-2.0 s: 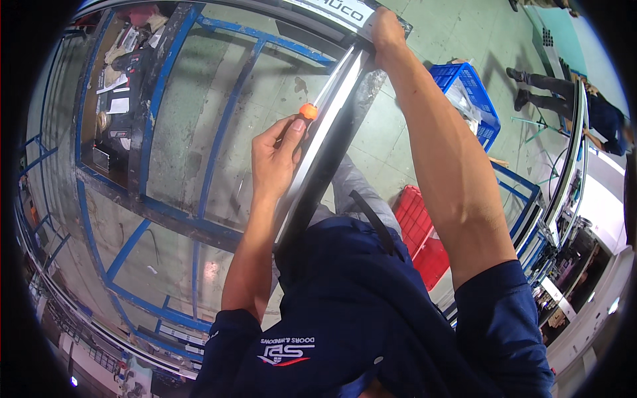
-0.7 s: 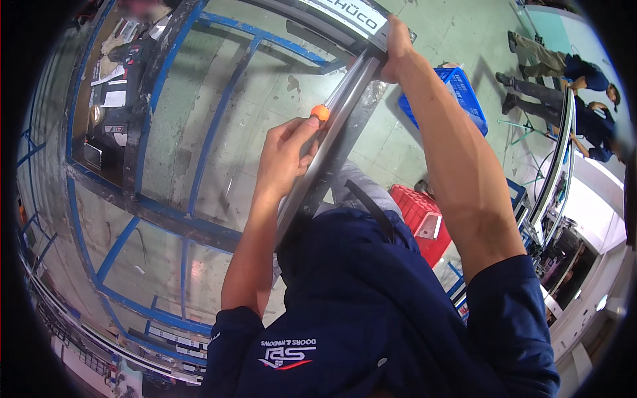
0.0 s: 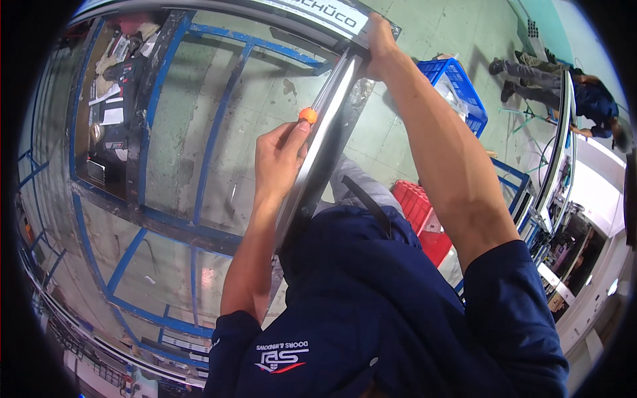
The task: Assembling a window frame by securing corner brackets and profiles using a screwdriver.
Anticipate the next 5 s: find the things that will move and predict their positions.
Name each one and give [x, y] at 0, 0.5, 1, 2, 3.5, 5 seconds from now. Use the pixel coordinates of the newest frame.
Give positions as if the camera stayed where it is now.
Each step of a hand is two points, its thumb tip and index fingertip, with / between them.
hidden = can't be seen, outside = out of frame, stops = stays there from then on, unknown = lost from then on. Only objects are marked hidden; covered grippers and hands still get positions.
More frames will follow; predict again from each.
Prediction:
orange and black screwdriver: [309, 114] [304, 118] [300, 123] [243, 148] [266, 144] [304, 122]
left hand: [307, 124]/[314, 132] [301, 126]/[306, 133] [296, 129]/[305, 138] [235, 150]/[243, 140] [266, 140]/[267, 141] [329, 134]/[316, 146]
right hand: [367, 14]/[341, 27] [373, 19]/[340, 32] [368, 44]/[336, 59] [341, 47]/[330, 57] [333, 41]/[335, 50] [331, 39]/[355, 36]

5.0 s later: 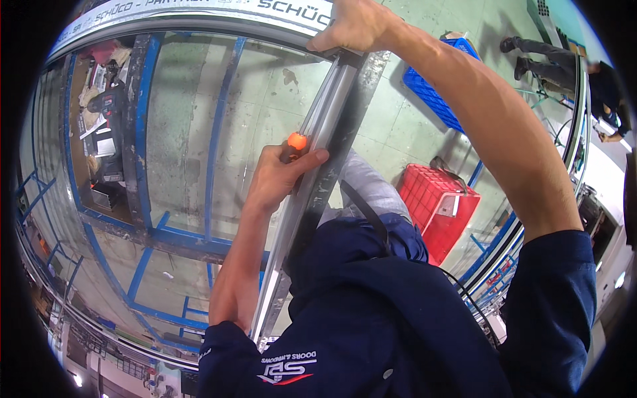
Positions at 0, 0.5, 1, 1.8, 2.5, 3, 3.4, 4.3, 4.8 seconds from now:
orange and black screwdriver: [299, 140] [297, 135] [259, 163] [407, 157] [368, 154] [339, 122] [341, 121] [337, 125] [341, 126]
left hand: [326, 155]/[314, 163] [316, 141]/[307, 164] [260, 166]/[265, 168] [364, 74]/[358, 39] [373, 22]/[330, 26] [365, 25]/[340, 26] [362, 26]/[338, 26] [360, 27]/[335, 25] [360, 23]/[333, 26]
right hand: [319, 44]/[349, 34] [312, 36]/[342, 17] [355, 144]/[354, 146] [401, 156]/[396, 154] [363, 157]/[350, 111] [338, 120]/[324, 87] [339, 120]/[325, 83] [334, 125]/[321, 88] [338, 127]/[322, 87]

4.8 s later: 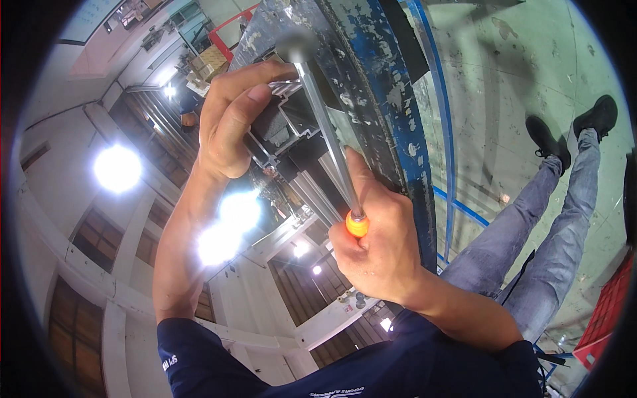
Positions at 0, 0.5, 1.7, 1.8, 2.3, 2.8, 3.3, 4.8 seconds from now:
left hand: [265, 91]/[297, 75] [256, 82]/[296, 68] [259, 81]/[296, 68] [258, 80]/[294, 67] [263, 85]/[298, 75] [264, 84]/[300, 74] [263, 90]/[299, 77] [307, 173]/[286, 142]
right hand: [341, 225]/[355, 152] [340, 222]/[356, 152] [356, 213]/[348, 148] [357, 212]/[350, 146] [356, 216]/[343, 152] [358, 212]/[344, 147] [348, 219]/[355, 150] [341, 225]/[357, 150]

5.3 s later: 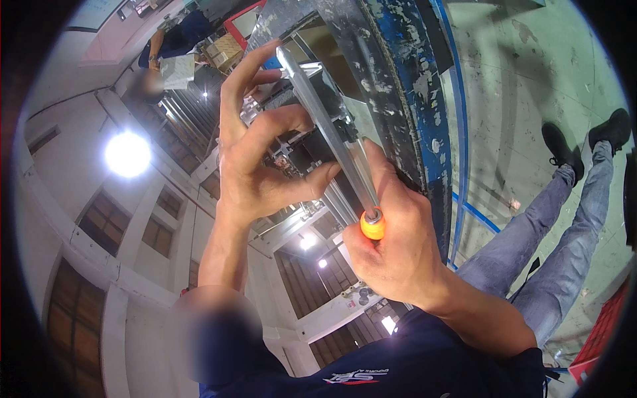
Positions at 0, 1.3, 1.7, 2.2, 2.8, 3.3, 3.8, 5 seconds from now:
orange and black screwdriver: [372, 221] [375, 221] [378, 217] [382, 209] [386, 194] [326, 266] [329, 217] [348, 211]
left hand: [328, 158]/[310, 117] [328, 159]/[307, 128] [327, 162]/[307, 130] [324, 163]/[306, 131] [268, 154]/[233, 72] [318, 261]/[350, 235] [325, 228]/[342, 228] [344, 225]/[360, 209]
right hand: [361, 220]/[370, 139] [369, 218]/[367, 143] [372, 215]/[361, 145] [366, 211]/[364, 150] [367, 203]/[359, 148] [302, 246]/[337, 258] [257, 66]/[386, 82] [284, 7]/[371, 15]

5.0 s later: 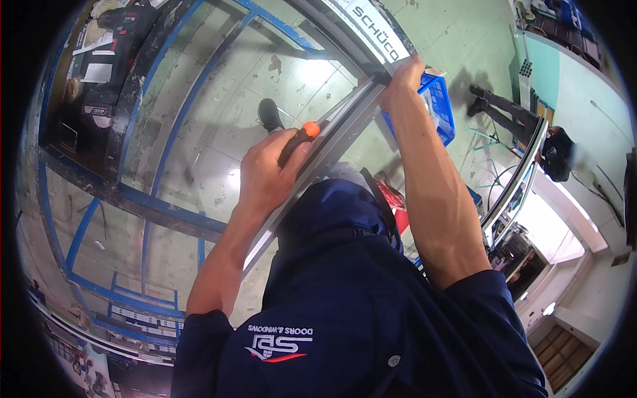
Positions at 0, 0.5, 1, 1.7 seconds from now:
orange and black screwdriver: [312, 129] [315, 127] [296, 130] [268, 157]
left hand: [306, 144]/[299, 134] [311, 144]/[303, 133] [293, 145]/[289, 139] [303, 189]/[274, 172]
right hand: [412, 56]/[382, 57] [406, 46]/[390, 51] [415, 54]/[371, 62] [413, 58]/[379, 76]

